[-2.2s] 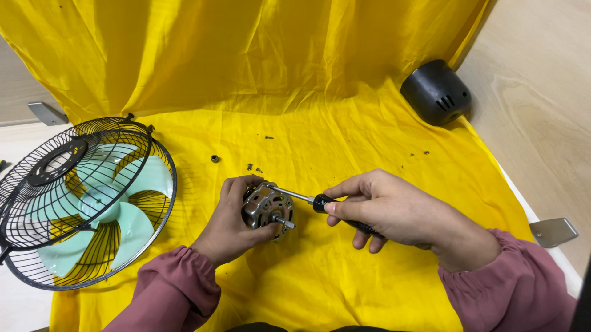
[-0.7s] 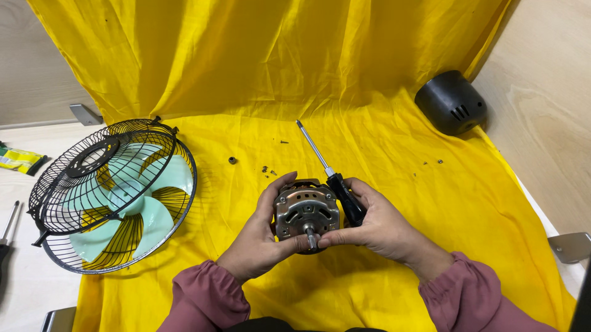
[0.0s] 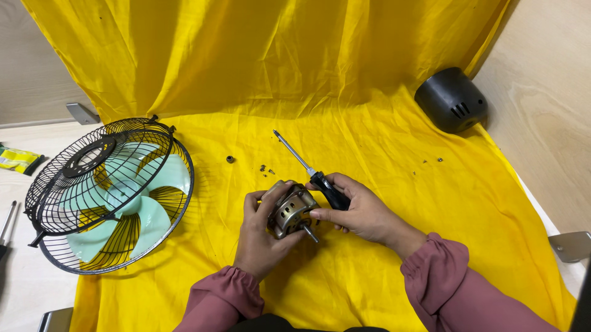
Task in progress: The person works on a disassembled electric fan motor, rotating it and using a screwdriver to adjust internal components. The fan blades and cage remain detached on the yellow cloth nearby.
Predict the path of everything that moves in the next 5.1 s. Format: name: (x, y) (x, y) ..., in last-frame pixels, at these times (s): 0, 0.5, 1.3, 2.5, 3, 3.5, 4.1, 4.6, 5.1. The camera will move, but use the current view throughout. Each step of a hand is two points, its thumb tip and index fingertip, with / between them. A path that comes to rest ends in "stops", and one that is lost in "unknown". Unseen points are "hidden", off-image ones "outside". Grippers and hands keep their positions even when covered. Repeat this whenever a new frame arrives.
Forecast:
metal fan motor: (293, 211) (303, 213) (297, 209) (300, 208) (300, 208) (298, 207) (296, 207) (297, 203) (291, 198)
black-handled screwdriver: (316, 176) (339, 184) (360, 219) (362, 221) (362, 222) (359, 221) (355, 214) (361, 211) (351, 200)
left hand: (305, 233)/(290, 183) (307, 236)/(300, 186) (305, 231)/(296, 181) (306, 229)/(296, 180) (305, 230)/(297, 179) (305, 230)/(292, 177) (305, 228)/(290, 176) (301, 226)/(295, 176) (301, 219)/(283, 170)
right hand: (316, 215)/(314, 188) (337, 208)/(336, 201) (380, 239)/(362, 211) (381, 247)/(363, 213) (382, 247)/(364, 214) (365, 233)/(354, 213) (375, 238)/(365, 212) (369, 218)/(364, 217) (378, 226)/(368, 200)

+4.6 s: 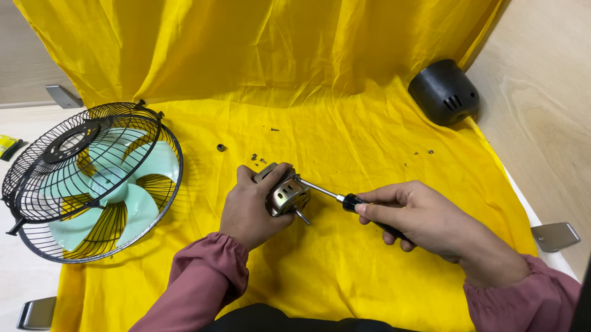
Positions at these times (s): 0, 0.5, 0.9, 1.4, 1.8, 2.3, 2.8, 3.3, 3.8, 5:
metal fan motor: (287, 194) (281, 188) (276, 186) (277, 185) (278, 185) (278, 190) (283, 187) (284, 193) (286, 193) (280, 195)
black-handled screwdriver: (351, 202) (341, 191) (327, 188) (328, 181) (330, 181) (334, 184) (330, 186) (343, 190) (346, 194) (338, 201)
left hand: (291, 217)/(286, 166) (291, 210)/(273, 160) (290, 210)/(269, 157) (288, 209)/(270, 157) (290, 208)/(269, 157) (286, 214)/(274, 161) (293, 211)/(274, 160) (292, 214)/(278, 164) stops
right hand: (359, 209)/(354, 208) (367, 217)/(358, 191) (340, 207)/(337, 182) (342, 193)/(339, 181) (345, 208)/(354, 186) (349, 191)/(354, 185) (340, 173)/(342, 201) (358, 207)/(353, 180) (351, 198)/(354, 200) (344, 212)/(339, 198)

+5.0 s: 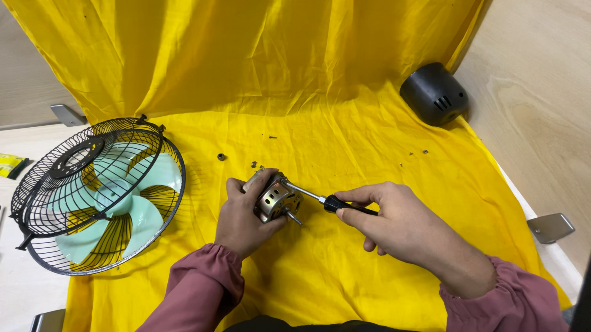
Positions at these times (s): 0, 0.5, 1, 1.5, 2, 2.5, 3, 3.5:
metal fan motor: (276, 200) (277, 196) (239, 169) (242, 175) (286, 195) (287, 198) (268, 195) (273, 199)
black-handled screwdriver: (331, 204) (329, 213) (357, 164) (320, 181) (320, 169) (318, 171) (331, 196) (326, 199)
left hand: (282, 222)/(274, 171) (283, 219)/(268, 168) (238, 167)/(232, 148) (244, 180)/(220, 149) (261, 208)/(268, 168) (289, 197)/(278, 167) (281, 198)/(255, 172) (286, 203)/(263, 173)
right hand: (337, 214)/(332, 200) (326, 219)/(337, 239) (364, 181)/(358, 159) (318, 200)/(316, 180) (313, 208)/(316, 163) (313, 193)/(317, 161) (337, 210)/(325, 183) (334, 218)/(324, 188)

